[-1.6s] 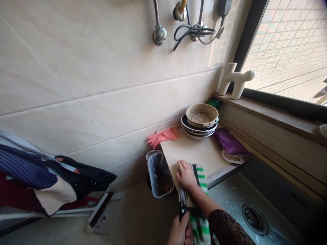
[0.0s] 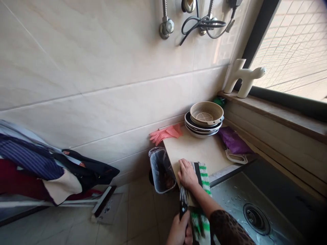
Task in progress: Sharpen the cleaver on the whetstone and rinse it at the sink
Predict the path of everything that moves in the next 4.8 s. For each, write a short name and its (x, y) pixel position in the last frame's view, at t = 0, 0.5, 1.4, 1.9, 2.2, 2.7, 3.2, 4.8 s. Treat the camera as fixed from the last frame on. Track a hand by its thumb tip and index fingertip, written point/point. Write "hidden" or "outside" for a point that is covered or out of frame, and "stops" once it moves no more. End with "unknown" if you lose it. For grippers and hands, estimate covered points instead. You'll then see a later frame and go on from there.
steel cleaver with black handle: (184, 194) (184, 211) (186, 202) (186, 190) (185, 201) (185, 193) (184, 206) (184, 197)
left hand: (190, 212)/(187, 226) (189, 216)/(186, 227) (194, 215)/(190, 228) (192, 213)/(189, 226) (190, 215)/(188, 227) (191, 215)/(189, 227) (193, 220)/(188, 233) (191, 215)/(187, 225)

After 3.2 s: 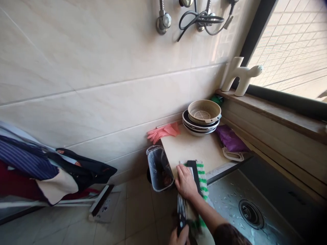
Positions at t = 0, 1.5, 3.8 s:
steel cleaver with black handle: (182, 203) (182, 195) (183, 185)
left hand: (190, 217)/(186, 230) (188, 212)/(184, 222) (187, 199)/(187, 208)
right hand: (179, 177)/(176, 166) (179, 175)/(176, 165) (182, 163)/(181, 153)

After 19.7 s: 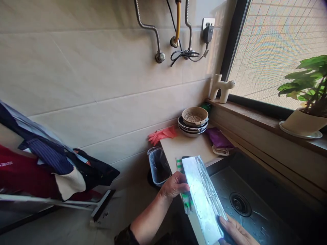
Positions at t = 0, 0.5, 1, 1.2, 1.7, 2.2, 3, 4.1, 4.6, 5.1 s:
steel cleaver with black handle: hidden hidden hidden (207, 190) (207, 189) (206, 187) (211, 180) (205, 181) (208, 179) (177, 169)
left hand: (188, 189)/(191, 191) (178, 169)/(181, 177) (187, 190)/(194, 197) (203, 219)/(205, 216) (200, 212)/(207, 217) (193, 179)/(185, 191) (197, 204)/(196, 213) (197, 177)/(193, 190) (203, 204)/(201, 219) (181, 179)/(182, 182)

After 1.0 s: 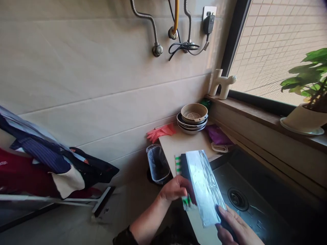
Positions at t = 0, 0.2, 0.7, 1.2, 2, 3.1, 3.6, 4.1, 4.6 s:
steel cleaver with black handle: hidden (206, 189) (206, 188) (206, 185) (211, 178) (205, 180) (207, 178) (176, 167) (176, 173)
left hand: (186, 190)/(193, 196) (202, 219)/(205, 214) (199, 212)/(207, 216) (193, 178)/(184, 189) (196, 202)/(195, 211) (196, 175)/(192, 189) (202, 203)/(200, 218) (180, 177)/(181, 180) unknown

